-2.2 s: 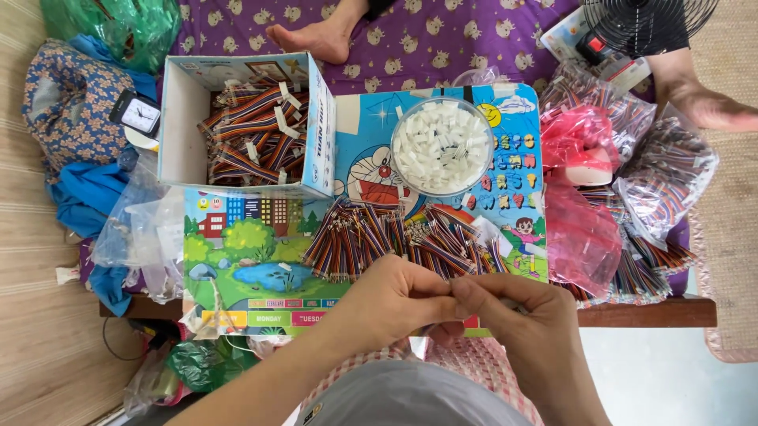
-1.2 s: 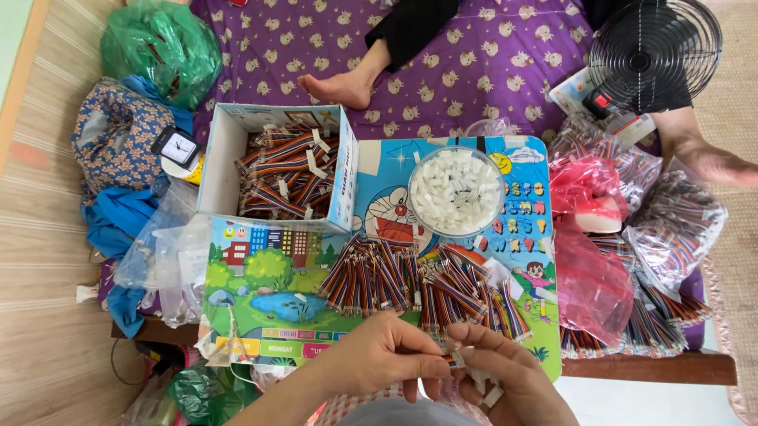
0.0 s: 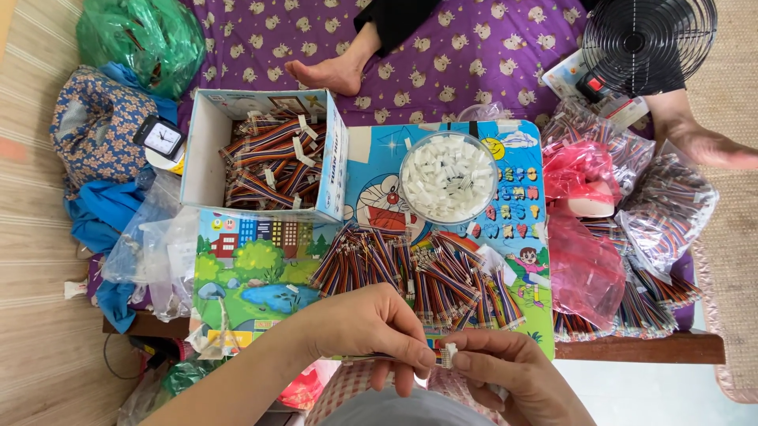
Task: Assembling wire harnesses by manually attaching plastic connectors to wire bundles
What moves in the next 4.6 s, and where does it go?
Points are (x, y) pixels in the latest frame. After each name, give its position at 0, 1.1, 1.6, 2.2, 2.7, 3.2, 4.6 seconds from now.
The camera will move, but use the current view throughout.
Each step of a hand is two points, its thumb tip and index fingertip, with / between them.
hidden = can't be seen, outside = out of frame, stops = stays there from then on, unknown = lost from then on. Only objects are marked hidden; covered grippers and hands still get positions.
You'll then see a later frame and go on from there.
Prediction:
multicolored ribbon wire: (391, 355) (409, 340) (412, 340) (400, 354) (407, 351) (407, 351) (460, 296)
small white plastic connector: (450, 354) (453, 340) (451, 338) (453, 345) (452, 343) (441, 345) hidden
handful of white plastic connectors: (497, 389) (503, 356) hidden hidden (502, 360) (488, 363) (489, 377)
left hand: (435, 363)/(424, 378) (441, 345)/(427, 359) (446, 328)/(438, 342) (426, 335)/(407, 353) (438, 350)/(425, 372) (434, 347)/(412, 366) (462, 308)/(457, 313)
right hand: (455, 361)/(443, 349) (454, 345)/(456, 338) (452, 345)/(449, 337) (455, 351)/(447, 339) (451, 352)/(448, 338) (438, 352)/(436, 341) (470, 331)/(477, 369)

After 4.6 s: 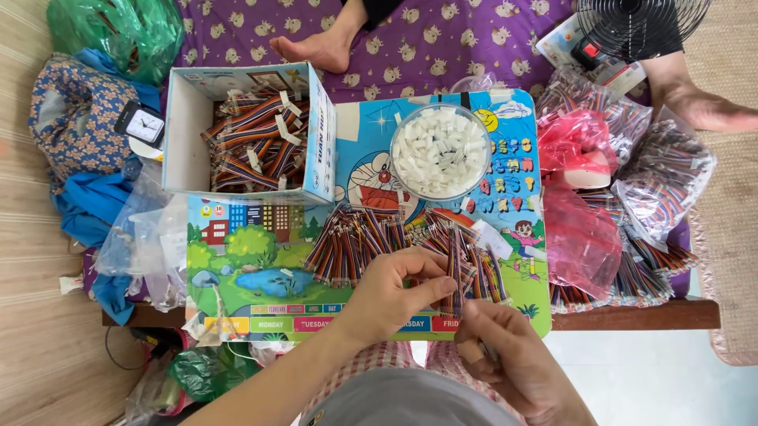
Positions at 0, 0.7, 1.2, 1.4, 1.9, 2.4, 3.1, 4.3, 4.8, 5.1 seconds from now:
multicolored ribbon wire: (455, 272) (435, 316) (435, 343) (439, 344) (419, 329) (417, 324) (411, 338) (408, 335) stops
small white plastic connector: hidden hidden hidden hidden hidden (465, 305) (461, 331) stops
handful of white plastic connectors: (486, 350) (494, 343) (500, 337) (503, 335) (494, 326) (482, 329) hidden hidden hidden hidden
left hand: (456, 283)/(452, 289) (460, 299)/(473, 298) (467, 332)/(459, 352) (466, 335)/(471, 350) (459, 310)/(464, 321) (443, 325)/(446, 341) (447, 340)/(440, 357) (444, 339)/(433, 353) stops
right hand: (466, 306)/(473, 343) (486, 294)/(479, 328) (466, 293)/(460, 308) (473, 295)/(474, 314) (493, 277)/(466, 259) (475, 307)/(465, 295) (467, 338)/(453, 319) stops

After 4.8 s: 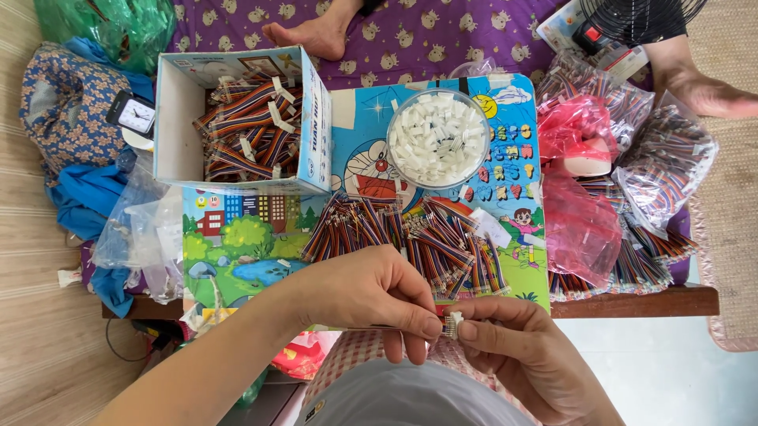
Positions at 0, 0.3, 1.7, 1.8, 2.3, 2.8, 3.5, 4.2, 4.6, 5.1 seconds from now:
multicolored ribbon wire: (403, 328) (403, 328) (406, 309) (406, 315) (410, 315) (416, 302) (426, 310) (427, 316) (291, 154) (246, 126)
small white plastic connector: (455, 323) (455, 323) (446, 300) (447, 305) (444, 310) (453, 298) (449, 300) (450, 308) (329, 152) (274, 110)
handful of white plastic connectors: hidden hidden hidden (486, 316) (483, 322) (483, 329) (483, 337) hidden hidden hidden
left hand: (440, 332)/(430, 346) (439, 331)/(428, 346) (436, 304)/(422, 328) (435, 311)/(424, 338) (429, 305)/(391, 313) (439, 306)/(428, 299) (431, 305)/(435, 305) (438, 314)/(437, 312) (321, 163)/(320, 167) (429, 281)/(437, 279)
right hand: (462, 331)/(455, 312) (462, 332)/(453, 314) (448, 307)/(445, 296) (451, 312)/(447, 297) (442, 318)/(441, 304) (457, 306)/(456, 294) (454, 305)/(455, 299) (455, 314)/(456, 304) (510, 288)/(503, 294) (497, 294)/(496, 297)

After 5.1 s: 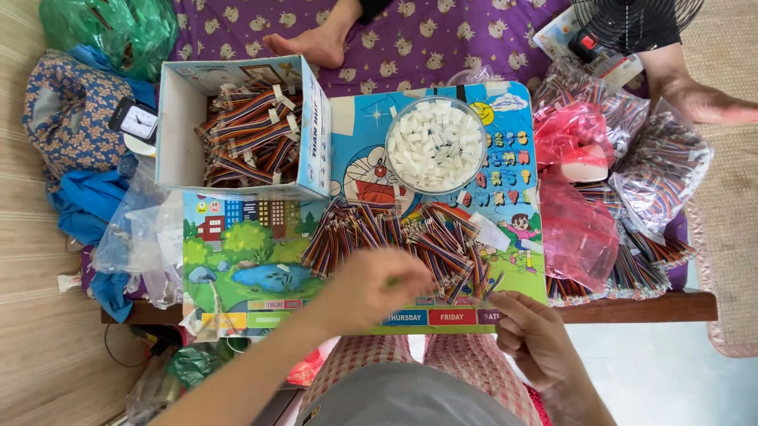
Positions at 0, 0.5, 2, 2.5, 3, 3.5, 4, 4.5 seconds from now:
multicolored ribbon wire: (488, 289) (471, 304) (371, 308) (382, 360) (410, 327) (433, 329) (414, 326) (401, 336)
small white plastic connector: hidden hidden hidden hidden hidden hidden (454, 301) (436, 324)
left hand: (425, 289)/(434, 286) (455, 316)/(441, 324) (372, 283)/(395, 290) (405, 344)/(405, 359) (442, 318)/(438, 339) (460, 325)/(466, 339) (434, 319)/(442, 328) (426, 349)/(430, 358)
right hand: (495, 301)/(494, 305) (467, 309)/(469, 339) (371, 352)/(370, 377) (419, 309)/(396, 311) (446, 292)/(435, 295) (459, 301)/(438, 299) (460, 305)/(443, 285) (437, 322)/(424, 313)

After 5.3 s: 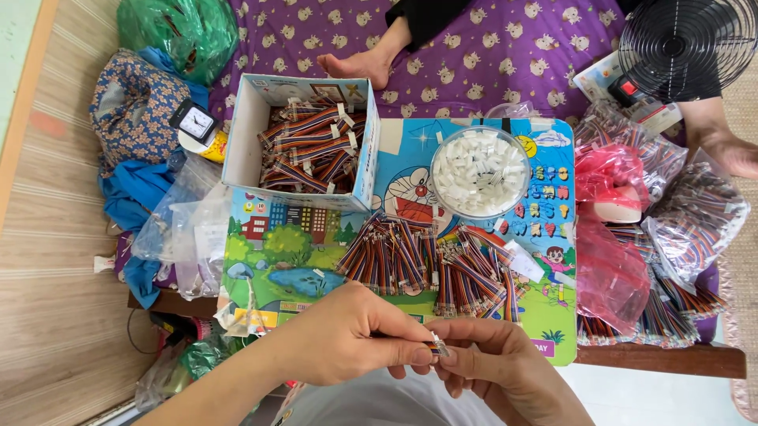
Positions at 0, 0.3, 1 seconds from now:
left hand: (428, 358)/(438, 363) (427, 364)/(417, 378) (423, 355)/(410, 368)

